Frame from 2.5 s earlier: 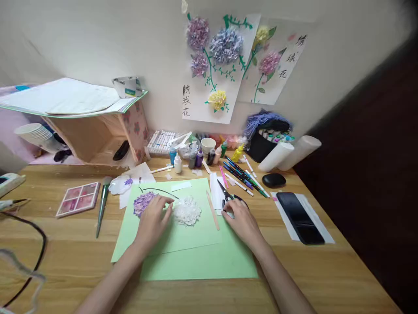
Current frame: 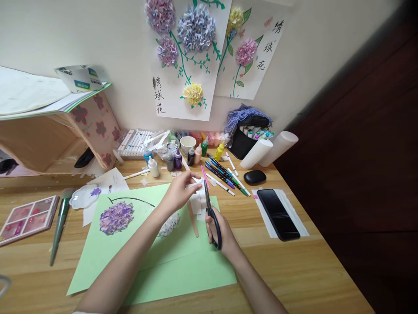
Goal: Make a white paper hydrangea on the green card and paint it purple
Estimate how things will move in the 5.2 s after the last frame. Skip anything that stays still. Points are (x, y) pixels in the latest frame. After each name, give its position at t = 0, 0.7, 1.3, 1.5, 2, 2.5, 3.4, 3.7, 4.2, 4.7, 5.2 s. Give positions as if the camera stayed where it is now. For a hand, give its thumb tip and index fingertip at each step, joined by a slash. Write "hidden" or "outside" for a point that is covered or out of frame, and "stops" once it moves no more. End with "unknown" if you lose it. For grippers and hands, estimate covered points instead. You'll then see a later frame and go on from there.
black scissors: (210, 215) (225, 205) (231, 203) (231, 203) (238, 201) stops
small white paper piece: (200, 181) (202, 190) hidden hidden hidden (215, 198) (221, 202) (220, 205) (218, 203) (213, 213) (220, 203)
left hand: (201, 185)/(199, 180) (201, 191)/(202, 191) unknown
right hand: (204, 215)/(205, 220) (218, 202)/(223, 211) (232, 207)/(235, 205) (232, 204)/(233, 203) (223, 201)/(220, 206) (218, 200)/(217, 201) (220, 200)/(221, 202) (220, 200)/(220, 202) (219, 200)/(218, 201) (218, 216)/(216, 218) (221, 202)/(221, 204)

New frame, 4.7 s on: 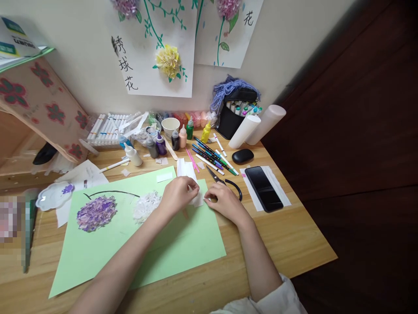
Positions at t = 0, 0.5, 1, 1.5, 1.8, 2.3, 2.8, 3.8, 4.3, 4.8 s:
small white paper piece: (201, 197) (207, 186) (207, 186) (205, 185) (205, 184) (206, 186) (206, 186) (207, 183) (211, 180) (176, 209)
left hand: (195, 189)/(198, 192) (200, 188)/(202, 190) (203, 187)/(205, 188) (202, 185)/(203, 188) (203, 185)/(203, 188) (204, 186)/(204, 189) (204, 189)/(205, 191) (201, 187)/(200, 190) (195, 182)/(197, 185) (171, 204)/(171, 208)
right hand: (207, 199)/(204, 201) (209, 185)/(209, 187) (208, 184)/(209, 188) (207, 185)/(207, 188) (206, 186)/(205, 187) (207, 185)/(207, 188) (208, 184)/(207, 188) (210, 183)/(212, 185) (214, 179)/(215, 182) (180, 203)/(182, 206)

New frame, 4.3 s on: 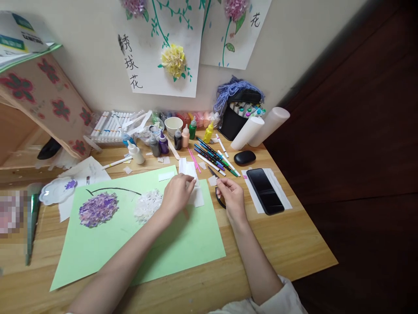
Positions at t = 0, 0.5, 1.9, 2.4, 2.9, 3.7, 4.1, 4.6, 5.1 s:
wooden craft stick: (186, 214) (186, 214) (188, 202) (182, 222) (179, 223) (177, 213) (176, 218) (173, 214) (181, 213)
small white paper piece: (213, 181) (177, 208) (157, 212) (160, 214) (161, 214) hidden hidden hidden hidden
left hand: (196, 182)/(198, 185) (172, 203)/(172, 207) (159, 217)/(159, 217) (158, 216)/(159, 217) (157, 216)/(159, 216) (168, 238)/(163, 252) (169, 237)/(163, 252) (169, 238)/(163, 252) (150, 231)/(146, 251)
right hand: (216, 180)/(216, 183) (181, 202)/(183, 206) (188, 229)/(180, 204) (184, 217)/(183, 233) (179, 221)/(180, 235) (173, 202)/(178, 223) (171, 207)/(177, 228) (168, 204)/(175, 224) (182, 201)/(185, 223)

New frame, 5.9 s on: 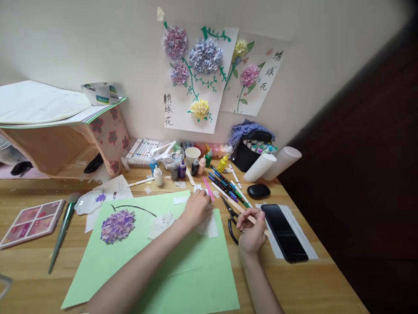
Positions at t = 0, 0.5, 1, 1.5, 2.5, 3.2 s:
wooden craft stick: (244, 214) (247, 218) (235, 208) (235, 209) (235, 212) (235, 213)
left hand: (208, 207)/(209, 205) (215, 209)/(211, 203) (209, 209)/(209, 209) (211, 210)/(212, 211) stops
right hand: (262, 211)/(246, 216) (261, 212)/(244, 218) (232, 204)/(225, 208) (231, 205)/(224, 209) (220, 212)/(223, 214) (219, 212)/(223, 213)

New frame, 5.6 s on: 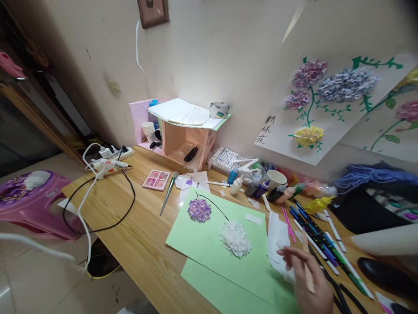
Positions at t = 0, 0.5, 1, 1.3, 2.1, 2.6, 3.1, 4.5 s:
wooden craft stick: (308, 266) (323, 269) (343, 272) (352, 265) (368, 290) (371, 291) (393, 306) outside
small white paper piece: hidden (281, 244) (280, 240) (279, 238) (295, 249) (308, 256) (308, 258) (312, 263)

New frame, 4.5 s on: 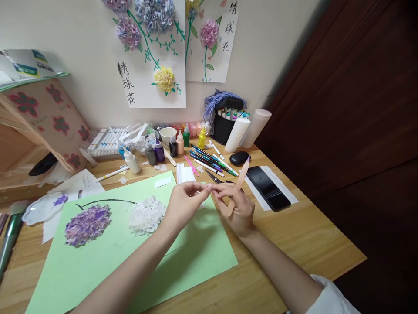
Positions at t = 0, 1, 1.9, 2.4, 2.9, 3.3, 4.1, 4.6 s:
wooden craft stick: (238, 186) (234, 183) (230, 184) (230, 182) (236, 182) (236, 183) (230, 183) (226, 185)
left hand: (214, 187)/(210, 192) (205, 191)/(204, 193) (203, 192)/(204, 194) (201, 189)/(202, 191) (208, 191)/(205, 192) stops
right hand: (214, 194)/(215, 198) (209, 193)/(219, 192) (210, 192)/(217, 194) (208, 194)/(221, 196) (211, 194)/(222, 199) (211, 195)/(221, 201) (209, 196)/(216, 201) (208, 192)/(207, 190)

